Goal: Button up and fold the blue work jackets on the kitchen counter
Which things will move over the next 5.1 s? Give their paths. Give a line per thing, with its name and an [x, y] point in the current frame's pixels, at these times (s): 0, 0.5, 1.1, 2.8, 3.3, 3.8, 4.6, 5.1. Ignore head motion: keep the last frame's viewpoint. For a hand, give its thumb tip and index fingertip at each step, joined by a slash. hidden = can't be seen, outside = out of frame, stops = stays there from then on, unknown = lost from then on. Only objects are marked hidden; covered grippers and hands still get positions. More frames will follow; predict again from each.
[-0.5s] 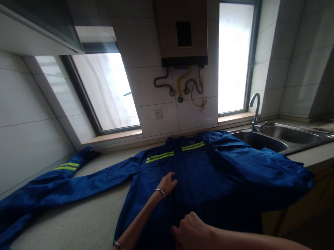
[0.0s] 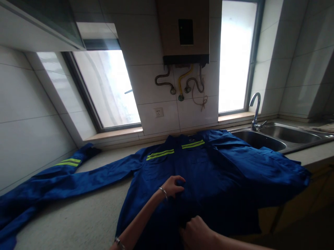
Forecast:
blue work jacket with yellow chest stripes: [185, 184] [186, 184] [187, 185] [183, 178] [182, 177] [181, 177] [180, 175] [181, 172]
left hand: [183, 190]/[185, 183] [185, 181]/[187, 179] [181, 179]/[182, 176] [140, 164]/[139, 161] unknown
right hand: [184, 245]/[185, 239] [203, 238]/[206, 236] [222, 203]/[221, 201] [212, 147]/[210, 141] [219, 142]/[216, 140] [196, 141]/[197, 141] [175, 147]/[178, 146] [203, 130]/[203, 129]

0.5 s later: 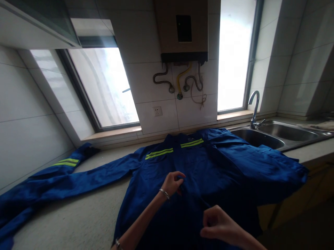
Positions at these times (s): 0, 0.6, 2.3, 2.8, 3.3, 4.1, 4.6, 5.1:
blue work jacket with yellow chest stripes: [185, 183] [185, 184] [181, 177] [180, 176] [180, 176] [179, 174] [180, 171] [180, 171]
left hand: [183, 180]/[186, 178] [179, 177]/[181, 175] [138, 163]/[137, 160] unknown
right hand: [201, 236]/[204, 234] [220, 201]/[220, 200] [210, 145]/[209, 140] [218, 140]/[215, 138] [195, 140]/[195, 140] [174, 146]/[177, 145] [202, 129]/[201, 128] [200, 133]/[201, 131]

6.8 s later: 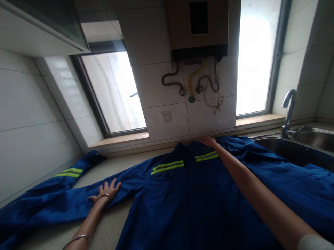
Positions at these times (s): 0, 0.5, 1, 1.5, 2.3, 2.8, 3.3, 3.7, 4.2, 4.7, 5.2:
left hand: [122, 183]/[117, 179] [122, 184]/[116, 180] [120, 183]/[117, 176] [162, 165]/[160, 161] [158, 164]/[154, 161] [181, 163]/[181, 158] [184, 164]/[184, 159] [184, 164]/[184, 159] [196, 167]/[191, 162] [193, 165]/[188, 161] [194, 165]/[187, 161]
right hand: [202, 140]/[204, 142] [200, 141]/[200, 140] [189, 145]/[189, 144] [180, 151]/[184, 148] [182, 152]/[182, 145] [187, 156]/[186, 156] [186, 163]/[187, 162] [190, 193]/[191, 180] [247, 208]/[239, 191] [273, 246]/[254, 222] outside/[272, 249]

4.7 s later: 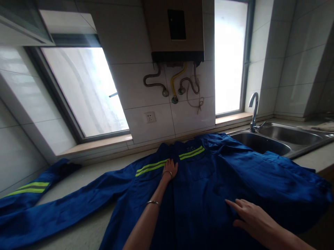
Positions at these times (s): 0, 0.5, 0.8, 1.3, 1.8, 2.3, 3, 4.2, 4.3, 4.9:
left hand: [177, 163]/[172, 160] [178, 163]/[172, 160] [178, 163]/[170, 160] [177, 164]/[171, 160] [171, 166]/[173, 161] [164, 164]/[166, 165] [166, 160]/[165, 160] [168, 156]/[169, 157] stops
right hand: [237, 218]/[224, 203] [244, 221]/[235, 220] [246, 222]/[246, 230] [233, 220]/[235, 220] [172, 158]/[174, 159] [173, 159]/[174, 158] [173, 156]/[172, 155] [173, 157]/[170, 155] stops

